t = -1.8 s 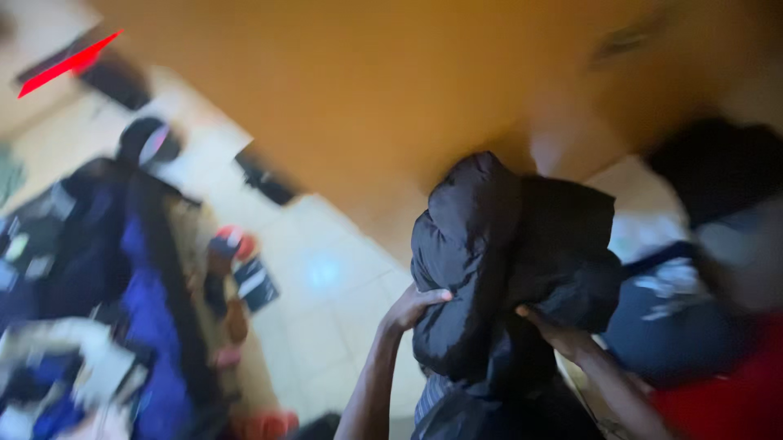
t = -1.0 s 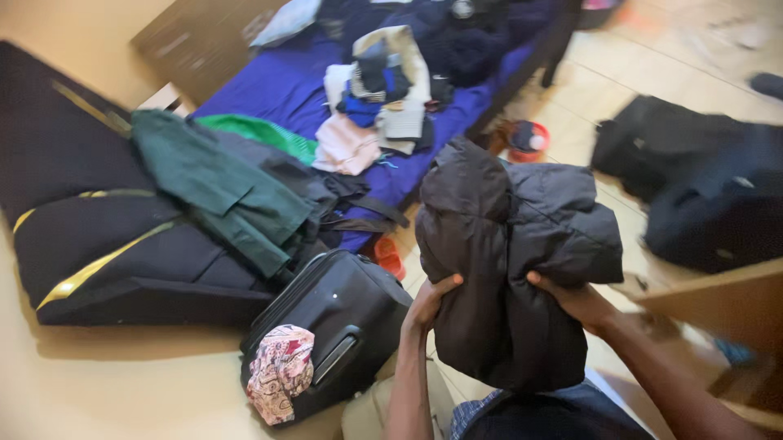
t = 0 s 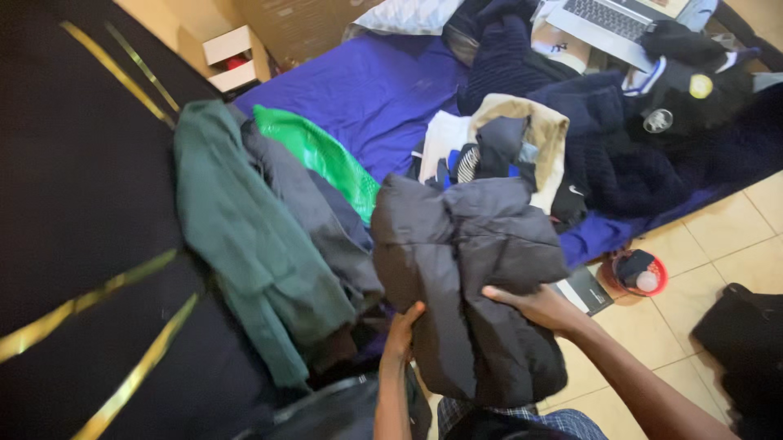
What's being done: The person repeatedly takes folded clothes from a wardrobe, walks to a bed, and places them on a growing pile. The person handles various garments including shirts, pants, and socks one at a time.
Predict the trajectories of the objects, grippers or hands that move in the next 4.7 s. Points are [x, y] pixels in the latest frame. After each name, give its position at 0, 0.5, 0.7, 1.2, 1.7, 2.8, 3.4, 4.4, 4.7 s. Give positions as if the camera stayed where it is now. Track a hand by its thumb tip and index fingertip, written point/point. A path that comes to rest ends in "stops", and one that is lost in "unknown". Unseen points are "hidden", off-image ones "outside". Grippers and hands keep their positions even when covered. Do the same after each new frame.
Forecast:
black puffer jacket: [471, 284] [404, 174] [370, 157] [364, 159] stops
left hand: [418, 306]/[428, 303] [353, 150]/[353, 158] [349, 143]/[332, 141] [392, 149]/[374, 137] [553, 107]/[562, 115] outside outside outside outside
right hand: [488, 294]/[496, 287] [404, 129]/[414, 139] [388, 142]/[403, 127] [451, 178]/[453, 185] [641, 132]/[608, 127] outside outside outside outside

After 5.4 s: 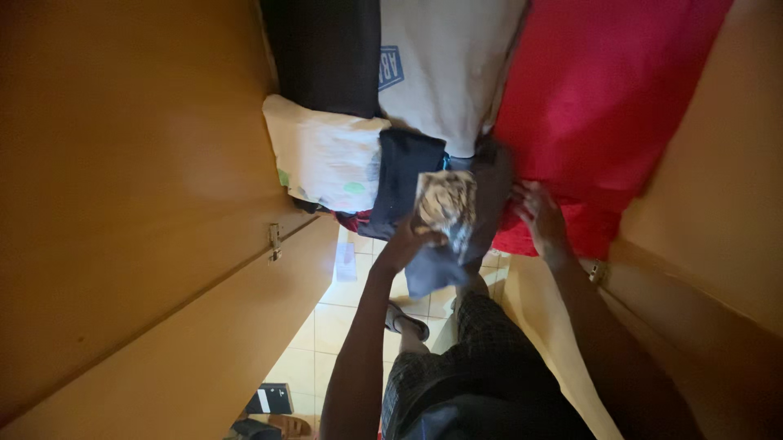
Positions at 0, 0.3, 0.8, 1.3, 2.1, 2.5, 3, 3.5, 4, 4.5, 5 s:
gray printed T-shirt: [455, 220] [466, 257] [421, 293] outside outside outside outside outside outside outside hidden
left hand: [443, 237]/[428, 206] [426, 276]/[429, 244] [346, 320]/[361, 301] outside outside outside outside outside outside outside outside
right hand: [538, 185]/[522, 184] [512, 199]/[490, 195] [429, 260]/[405, 264] outside outside outside outside outside outside outside outside

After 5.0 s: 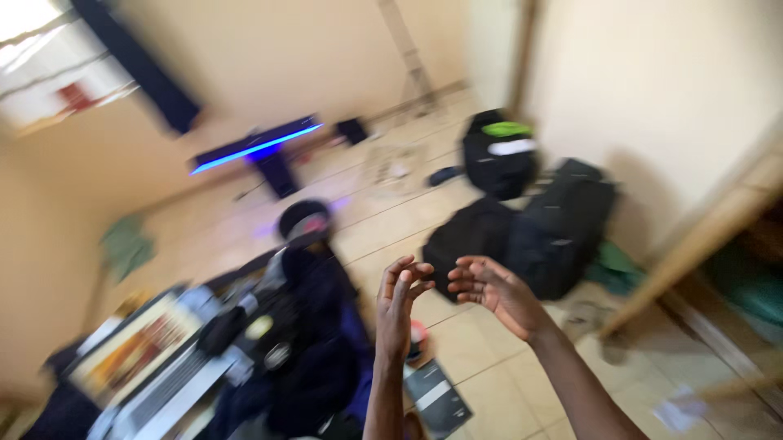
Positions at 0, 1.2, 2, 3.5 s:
left hand: [406, 276]/[413, 261] outside outside outside
right hand: [480, 268]/[462, 265] outside outside outside

